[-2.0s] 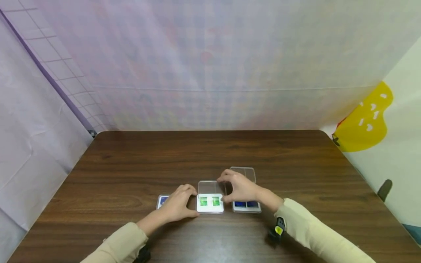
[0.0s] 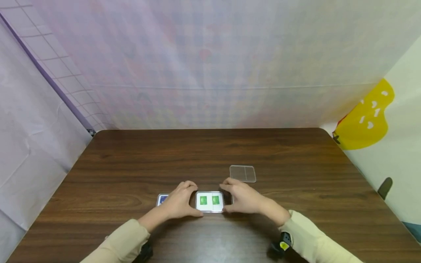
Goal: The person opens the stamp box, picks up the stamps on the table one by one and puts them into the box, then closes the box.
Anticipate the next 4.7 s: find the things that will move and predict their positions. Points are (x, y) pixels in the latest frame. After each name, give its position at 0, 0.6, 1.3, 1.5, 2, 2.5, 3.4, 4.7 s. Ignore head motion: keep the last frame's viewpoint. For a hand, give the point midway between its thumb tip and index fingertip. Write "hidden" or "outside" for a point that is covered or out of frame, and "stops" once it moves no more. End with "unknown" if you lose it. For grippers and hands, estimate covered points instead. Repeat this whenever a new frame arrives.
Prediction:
clear plastic stamp box lid: (243, 173) (243, 173) (243, 174) (243, 174) (243, 175) (246, 174) (245, 195) hidden
left hand: (208, 198) (237, 197) stops
right hand: (228, 194) (250, 176) (255, 171) (254, 172) (254, 174) (257, 174) (258, 194) unknown

